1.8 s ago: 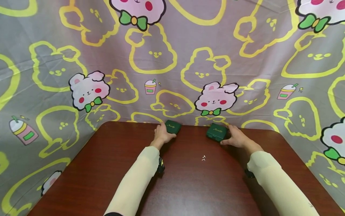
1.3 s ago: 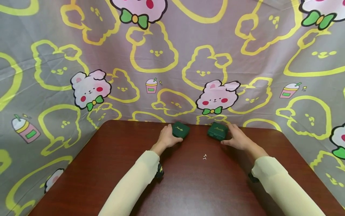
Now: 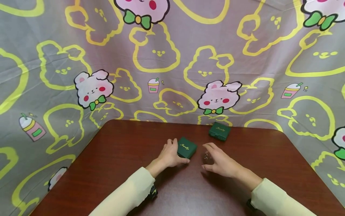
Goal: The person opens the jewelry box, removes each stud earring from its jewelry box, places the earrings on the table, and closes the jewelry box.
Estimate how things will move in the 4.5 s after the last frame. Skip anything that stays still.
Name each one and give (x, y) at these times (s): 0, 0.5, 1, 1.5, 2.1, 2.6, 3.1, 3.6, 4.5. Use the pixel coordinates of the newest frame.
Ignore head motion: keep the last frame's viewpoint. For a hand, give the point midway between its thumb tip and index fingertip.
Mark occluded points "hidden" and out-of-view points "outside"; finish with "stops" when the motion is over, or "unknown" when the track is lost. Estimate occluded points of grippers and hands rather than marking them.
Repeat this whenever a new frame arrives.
green jewelry box lid with gold lettering: (185, 146) (187, 150) (190, 159) (192, 167) stops
green jewelry box base with black insert: (185, 152) (187, 160) (190, 170) (191, 178) (191, 179) (192, 178) (191, 179) stops
left hand: (183, 150) (181, 152) (184, 162) (185, 170) stops
right hand: (202, 155) (193, 160) (196, 163) (196, 170) (195, 172) (194, 172) (194, 172) (195, 172) (192, 172)

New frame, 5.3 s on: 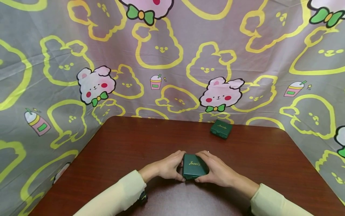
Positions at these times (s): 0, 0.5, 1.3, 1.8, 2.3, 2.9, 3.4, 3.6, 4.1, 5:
green jewelry box lid with gold lettering: (194, 164) (194, 164) (195, 165) (195, 164) (196, 163) (201, 157) (214, 145) (218, 143) (224, 141) (229, 144)
green jewelry box base with black insert: (191, 176) (191, 176) (192, 176) (192, 176) (192, 177) (193, 173) (195, 168) stops
right hand: (194, 167) (194, 167) (195, 167) (195, 167) (195, 166) (202, 159) (215, 148) (219, 146) (227, 144) (231, 147)

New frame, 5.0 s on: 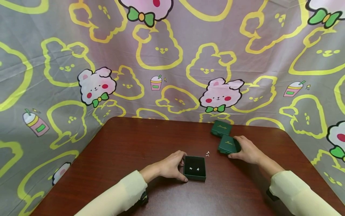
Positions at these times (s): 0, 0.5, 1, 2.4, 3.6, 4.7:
right hand: (231, 147) (233, 147) (234, 148) (225, 152) (205, 166) (198, 172)

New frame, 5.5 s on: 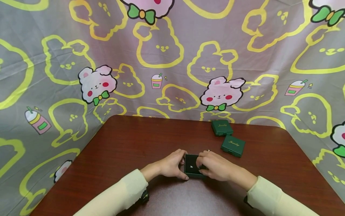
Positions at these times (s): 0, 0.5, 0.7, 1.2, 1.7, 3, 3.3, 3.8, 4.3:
small silver stud earring: (199, 167) (199, 167) hidden hidden hidden (203, 164) (204, 162) (207, 153) (215, 146)
right hand: (199, 172) (199, 170) (199, 171) (199, 171) (200, 170) (203, 169) (203, 166) (207, 156) (214, 146)

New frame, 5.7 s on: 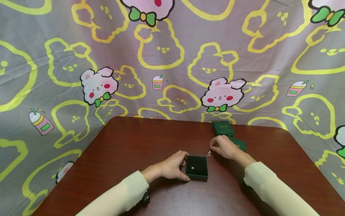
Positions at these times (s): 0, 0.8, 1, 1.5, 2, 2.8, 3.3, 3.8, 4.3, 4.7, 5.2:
right hand: (211, 148) (214, 147) (216, 148) (219, 154) (216, 160) (201, 168) (194, 170) stops

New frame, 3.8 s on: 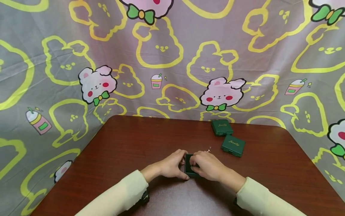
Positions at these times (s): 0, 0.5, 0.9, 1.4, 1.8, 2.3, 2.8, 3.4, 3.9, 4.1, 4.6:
small silver stud earring: hidden hidden hidden hidden hidden (194, 165) (200, 157) (205, 148) stops
right hand: (192, 169) (192, 169) (192, 169) (191, 169) (192, 169) (194, 169) (200, 159) (205, 148) (204, 147) (204, 147) (208, 145)

